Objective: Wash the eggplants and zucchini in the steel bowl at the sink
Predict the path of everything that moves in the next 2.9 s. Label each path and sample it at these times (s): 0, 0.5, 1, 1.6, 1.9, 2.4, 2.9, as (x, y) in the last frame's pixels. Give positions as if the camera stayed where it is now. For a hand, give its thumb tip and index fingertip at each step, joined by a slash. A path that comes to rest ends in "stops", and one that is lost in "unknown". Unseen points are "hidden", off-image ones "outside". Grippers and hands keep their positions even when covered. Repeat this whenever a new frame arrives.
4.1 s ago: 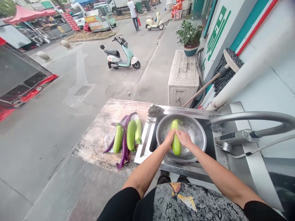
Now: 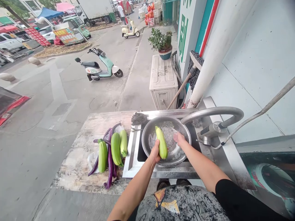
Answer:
long pale green zucchini: (161, 142) (164, 136) (136, 141) (102, 148) (108, 147) (106, 153) (106, 153)
left hand: (159, 139)/(161, 140) (163, 135)/(168, 135) unknown

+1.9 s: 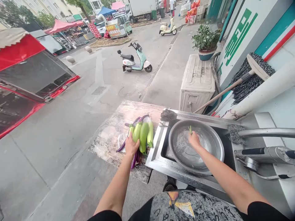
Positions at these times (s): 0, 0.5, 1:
left hand: (138, 139)/(130, 131) (150, 144)/(148, 136) (174, 145)/(172, 142)
right hand: (188, 134)/(188, 132) (154, 132)/(154, 125) (214, 146)/(221, 141)

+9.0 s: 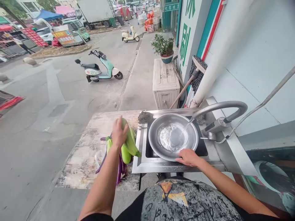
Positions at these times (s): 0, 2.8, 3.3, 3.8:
long pale green zucchini: (125, 151) (170, 128) (180, 135) (181, 135)
thick darker green zucchini: (129, 139) (172, 141) stops
small pale green zucchini: (133, 138) (162, 136) stops
left hand: (128, 125)/(123, 116) (174, 129)/(167, 132) (182, 132)/(175, 129) unknown
right hand: (176, 159)/(182, 160) (181, 158)/(180, 160) (181, 158)/(181, 161) (184, 157)/(181, 160)

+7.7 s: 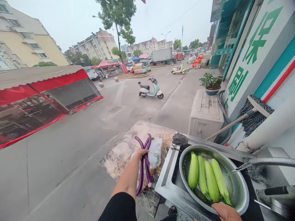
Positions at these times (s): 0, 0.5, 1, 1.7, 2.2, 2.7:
bunch of long purple eggplants: hidden (144, 163) (150, 155) (210, 179) (205, 179) (205, 179)
single curved purple eggplant: (143, 159) (143, 159) (143, 159) (143, 159) (143, 159) (142, 148)

